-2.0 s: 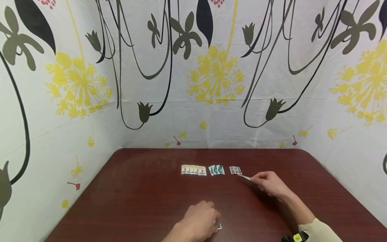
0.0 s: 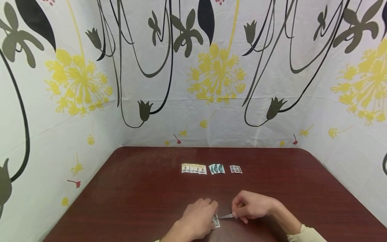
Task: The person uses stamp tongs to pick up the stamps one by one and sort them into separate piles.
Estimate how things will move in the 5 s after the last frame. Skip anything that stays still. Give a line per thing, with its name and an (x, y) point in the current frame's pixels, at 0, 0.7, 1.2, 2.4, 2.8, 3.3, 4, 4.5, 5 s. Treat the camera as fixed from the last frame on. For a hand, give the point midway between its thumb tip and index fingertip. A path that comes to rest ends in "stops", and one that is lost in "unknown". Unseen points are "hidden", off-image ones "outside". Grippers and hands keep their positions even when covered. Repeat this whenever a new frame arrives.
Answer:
metal stamp tongs: (233, 216) (239, 207) (241, 202) (252, 191) (254, 189) (256, 188) (257, 185) (258, 183) (260, 181)
dark gray stamp with white border: (216, 221) (219, 213) (221, 206) (232, 193) (235, 190) (238, 190) (239, 186) (241, 182) (242, 180)
right hand: (239, 218) (243, 210) (245, 205) (256, 193) (258, 190) (260, 189) (261, 186) (262, 184) (263, 182)

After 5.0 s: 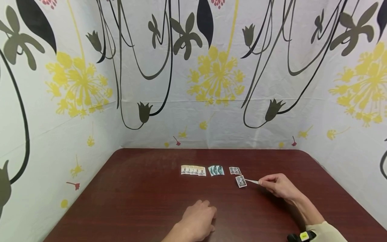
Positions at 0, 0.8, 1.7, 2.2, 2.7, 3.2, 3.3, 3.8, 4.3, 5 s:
metal stamp tongs: (259, 182) (260, 179) (257, 174) (255, 172) (255, 173) (255, 172) (256, 172) (261, 174) (251, 180) (245, 197)
dark gray stamp with white border: (241, 182) (243, 175) (241, 170) stops
right hand: (262, 183) (264, 179) (260, 175) (258, 173) (258, 174) (259, 174) (260, 173) (262, 174) (253, 180) (248, 197)

